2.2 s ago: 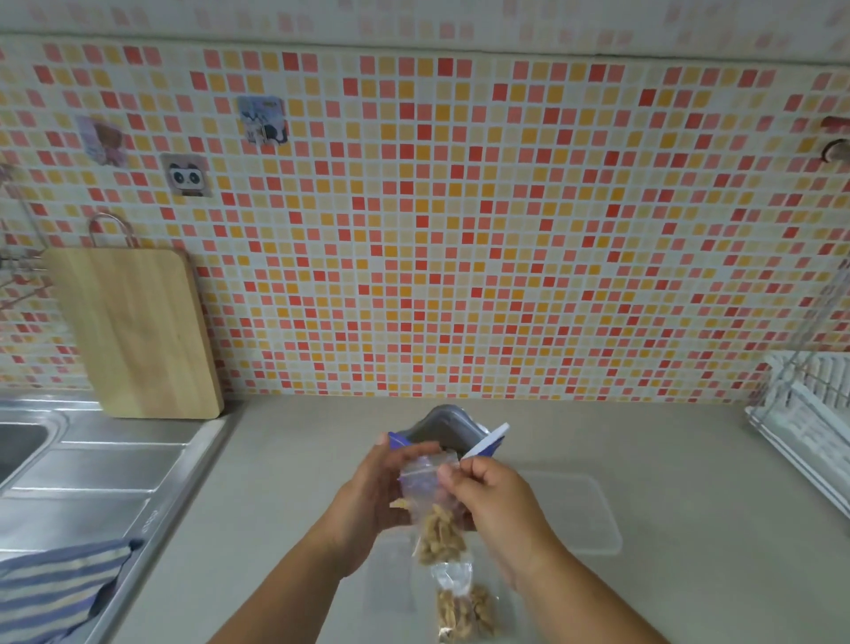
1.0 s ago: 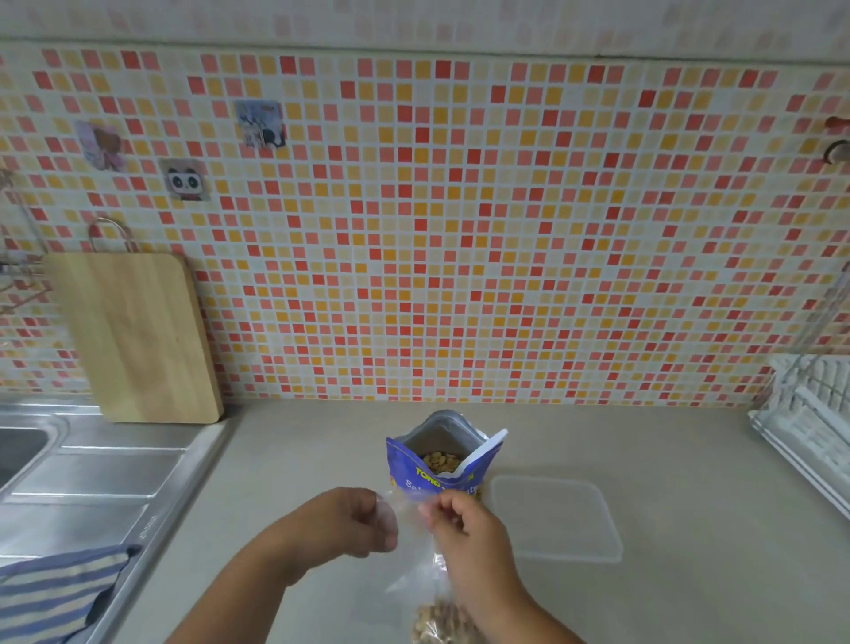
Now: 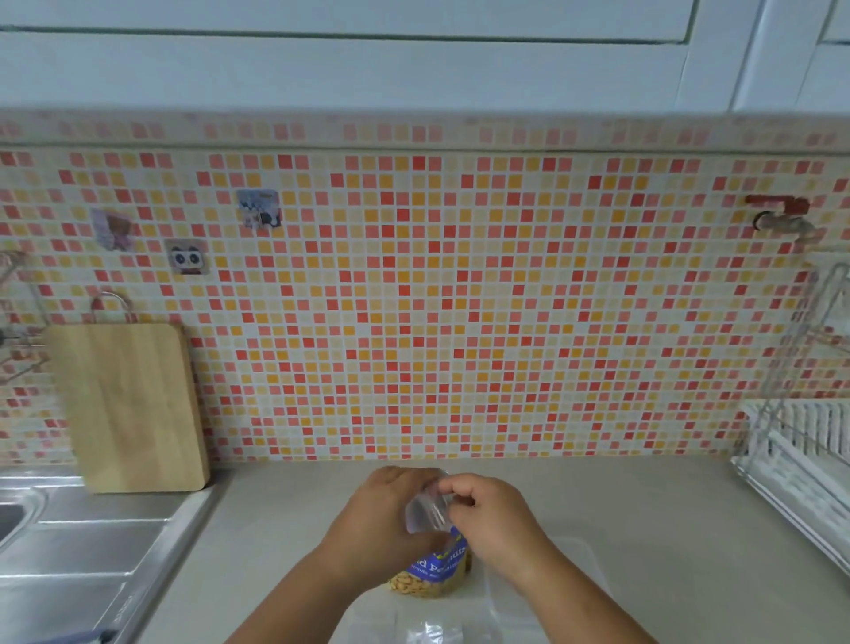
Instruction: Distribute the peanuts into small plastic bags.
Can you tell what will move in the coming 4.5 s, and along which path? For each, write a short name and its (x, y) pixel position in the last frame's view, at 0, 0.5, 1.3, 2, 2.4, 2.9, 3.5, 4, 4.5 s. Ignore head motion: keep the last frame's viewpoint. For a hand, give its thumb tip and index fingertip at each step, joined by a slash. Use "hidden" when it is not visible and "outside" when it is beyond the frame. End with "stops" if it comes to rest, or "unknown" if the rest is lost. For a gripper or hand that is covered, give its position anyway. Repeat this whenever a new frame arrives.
white plastic spoon: hidden hidden hidden (453, 506) (483, 489) (473, 473) (451, 413) (447, 466) (443, 509)
small clear zip bag: (428, 511) (405, 498) (394, 496) (368, 467) (395, 493) (425, 486) (392, 460) (390, 473) (382, 468)
left hand: (457, 531)/(452, 458) (426, 507)/(422, 468) (410, 501)/(408, 486) (389, 466)/(380, 446) (417, 501)/(406, 456) (441, 497)/(427, 461) (408, 453)/(403, 444) (404, 461)/(404, 465) (398, 456)/(396, 458)
right hand: (453, 500)/(422, 484) (472, 512)/(469, 500) (439, 519)/(441, 491) (488, 502)/(480, 507) (527, 483)/(518, 486) (509, 466)/(505, 460) (489, 398)/(468, 394) (428, 508)/(432, 491) (476, 504)/(470, 510)

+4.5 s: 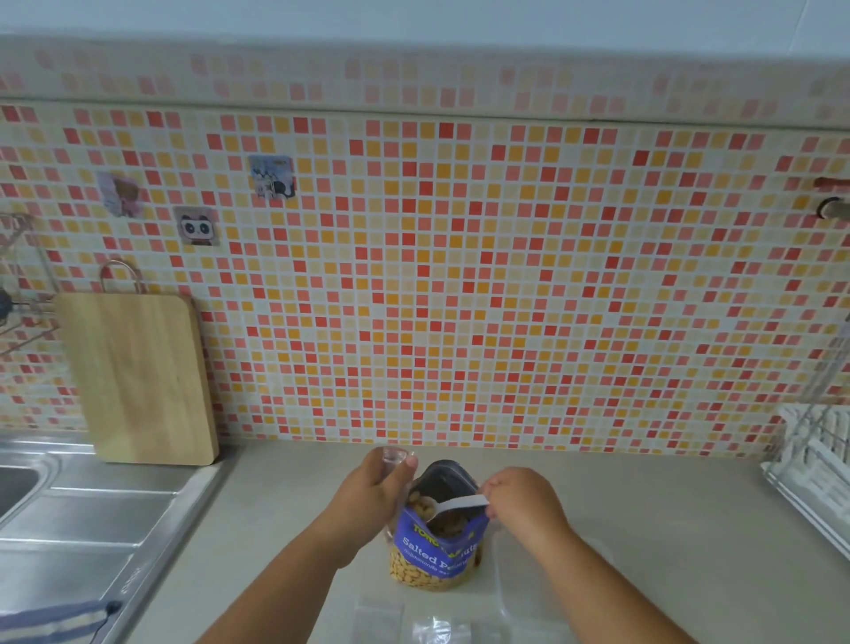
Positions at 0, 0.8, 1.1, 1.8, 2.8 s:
white plastic spoon: (456, 503) (503, 469) (474, 457) (456, 525) hidden
small clear zip bag: (394, 462) (430, 483) (447, 476) (394, 503) outside
small clear zip bag: (377, 621) (377, 621) (377, 621) (377, 621) outside
left hand: (412, 448)/(409, 449) (449, 491)/(438, 448) (466, 479)/(452, 445) (380, 447)/(415, 433) (365, 642)/(363, 613)
right hand: (491, 501)/(484, 506) (551, 465)/(543, 455) (496, 426)/(492, 437) (459, 473)/(457, 472) (415, 626)/(422, 632)

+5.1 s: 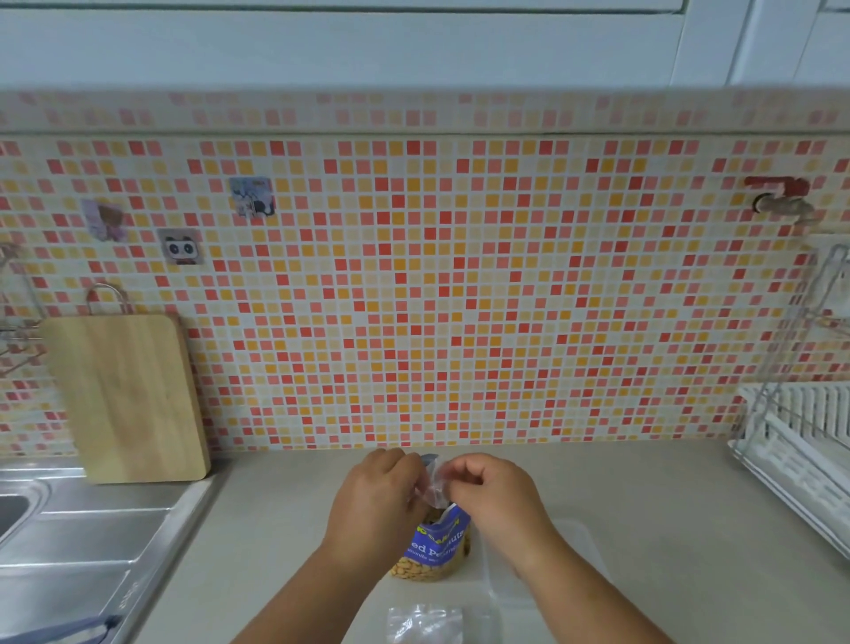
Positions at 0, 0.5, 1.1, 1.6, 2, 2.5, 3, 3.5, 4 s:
white plastic spoon: hidden hidden hidden hidden (428, 506) (461, 489) (473, 468) (429, 433) hidden
small clear zip bag: (432, 483) (426, 494) (388, 488) (391, 494) (393, 494) (379, 483) (408, 479) (412, 458) (385, 463)
left hand: (417, 516)/(419, 498) (453, 506)/(450, 454) (412, 484)/(403, 456) (411, 492)/(408, 475) (415, 497)/(409, 475) (404, 481)/(394, 455) (424, 489)/(413, 446) (433, 455)/(422, 437) (400, 450)/(399, 454)
right hand: (442, 478)/(430, 477) (448, 478)/(416, 468) (458, 493)/(460, 470) (450, 510)/(447, 473) (436, 490)/(431, 488) (498, 474)/(479, 481) (506, 452)/(489, 461) (452, 407)/(423, 406) (437, 496)/(439, 475)

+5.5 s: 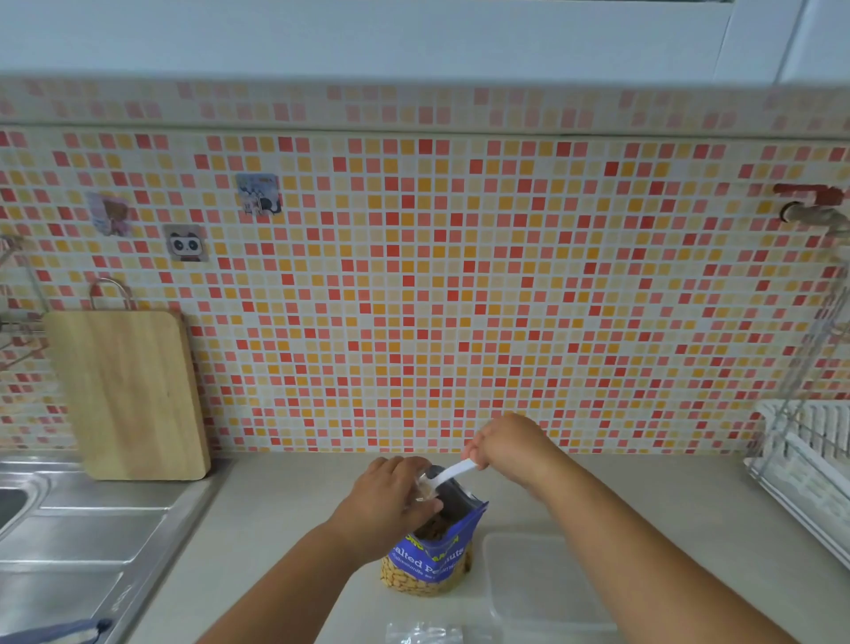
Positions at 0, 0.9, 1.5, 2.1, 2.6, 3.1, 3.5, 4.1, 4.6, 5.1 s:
white plastic spoon: (452, 471) (444, 527) (451, 541) stops
small clear zip bag: (425, 635) (425, 635) (425, 635) (425, 635) (425, 635) (425, 635) (425, 635) outside (397, 585) (416, 545)
small clear zip bag: (422, 490) (387, 503) (415, 517) (429, 509) (425, 509) (414, 524) (360, 635) outside stops
left hand: (440, 489)/(432, 452) (376, 441)/(416, 429) (405, 450)/(440, 472) (423, 455)/(435, 467) (408, 448)/(419, 462) (394, 449)/(404, 462) (344, 582)/(351, 590) (338, 634)/(349, 639) (395, 527)/(400, 538) (414, 488)/(424, 496)
right hand: (481, 452)/(463, 452) (439, 477)/(434, 477) (443, 447)/(436, 464) (435, 451)/(431, 458) (447, 447)/(447, 464) (438, 450)/(437, 465) (422, 628)/(433, 643) (414, 623)/(422, 639) (426, 550)/(425, 559) (425, 482)/(422, 492)

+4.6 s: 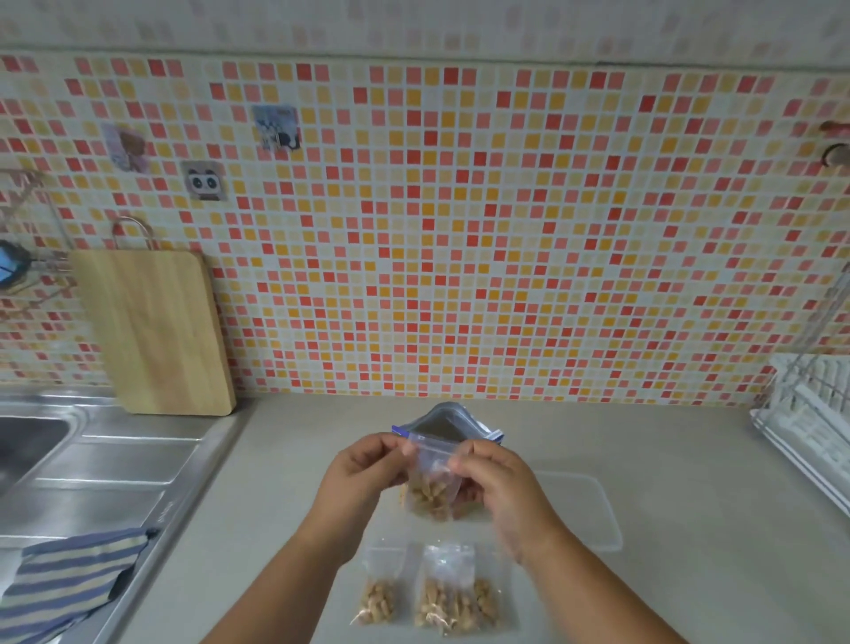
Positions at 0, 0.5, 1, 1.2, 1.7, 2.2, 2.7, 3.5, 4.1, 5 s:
small clear zip bag: (448, 591) (448, 591) (448, 591) (448, 591) (448, 591) (459, 543) (444, 487) (443, 451) (426, 544) (431, 591)
small clear zip bag: (432, 481) (456, 449) (443, 458) (435, 463) (409, 569) (406, 591) stops
small clear zip bag: hidden hidden hidden hidden hidden (460, 595) (460, 595) (460, 595) (460, 595) (469, 539)
left hand: (420, 446)/(425, 456) (438, 412)/(448, 419) (412, 401)/(421, 412) (403, 404)/(413, 413) (385, 523)/(392, 532) (388, 541)/(395, 542) (421, 437)/(433, 451) (423, 405)/(430, 418) (407, 502)/(409, 518) (407, 538)/(405, 530)
right hand: (448, 468)/(448, 475) (449, 408)/(446, 416) (457, 407)/(452, 420) (455, 410)/(457, 428) (453, 533)/(472, 534) (463, 523)/(473, 540) (456, 464)/(451, 469) (457, 413)/(460, 428) (460, 513)/(461, 533) (474, 527)/(478, 543)

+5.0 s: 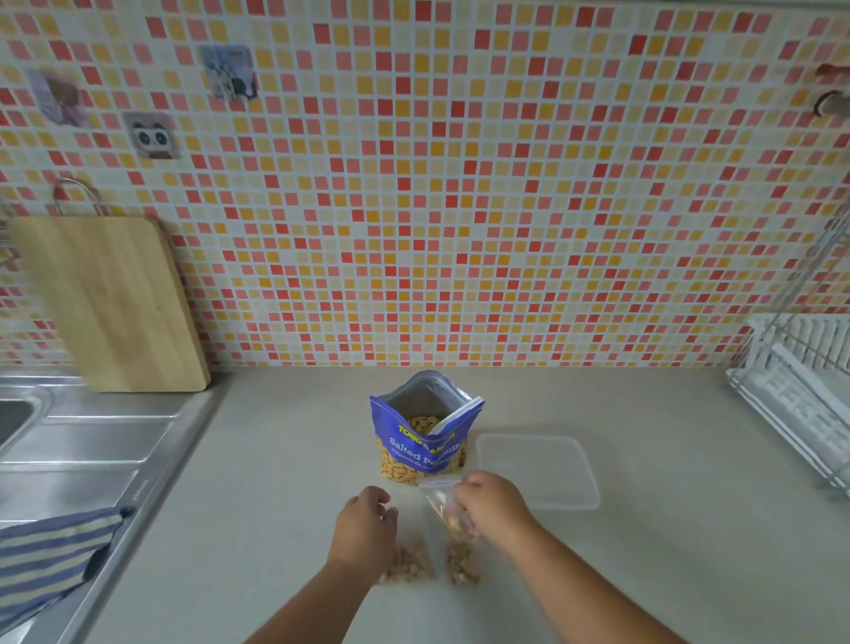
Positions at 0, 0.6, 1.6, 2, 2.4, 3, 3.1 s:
small clear zip bag: (449, 507) (431, 441) (424, 471) (425, 547) (438, 557) stops
small clear zip bag: (464, 559) (464, 559) (464, 559) (463, 550) (466, 525) (446, 453) (444, 450)
left hand: (389, 506)/(387, 499) (414, 406)/(427, 415) (399, 425)/(409, 436) (401, 507)/(412, 512) (409, 504)/(410, 513) (420, 405)/(429, 414) (422, 399)/(433, 412)
right hand: (455, 494)/(459, 509) (434, 421)/(438, 413) (445, 425)/(453, 446) (472, 525)/(492, 529) (479, 511)/(481, 523) (456, 443)/(455, 454) (452, 437)/(452, 449)

